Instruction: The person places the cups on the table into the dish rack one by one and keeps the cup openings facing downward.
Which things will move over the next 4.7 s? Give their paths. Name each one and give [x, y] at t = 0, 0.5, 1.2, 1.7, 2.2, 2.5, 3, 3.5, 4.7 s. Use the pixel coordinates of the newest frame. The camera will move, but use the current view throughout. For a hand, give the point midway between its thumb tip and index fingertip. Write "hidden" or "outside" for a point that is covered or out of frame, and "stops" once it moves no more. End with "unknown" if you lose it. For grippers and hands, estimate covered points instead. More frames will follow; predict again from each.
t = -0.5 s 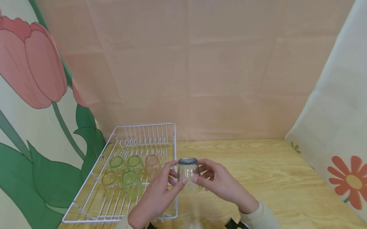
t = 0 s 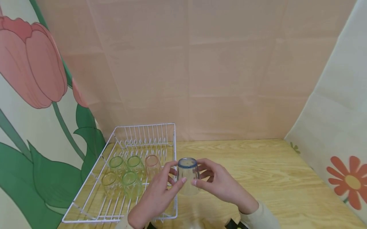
blue-gray transparent cup: [188, 176] [187, 176] [185, 177] [186, 177] [186, 179] [187, 180] [185, 181] [179, 182] [151, 176]
left hand: [192, 171] [193, 171] [194, 173] [194, 175] [196, 177] [196, 178] [196, 180] [189, 180] [159, 176]
right hand: [201, 172] [200, 173] [198, 176] [197, 177] [197, 179] [197, 181] [196, 182] [197, 181] [201, 177]

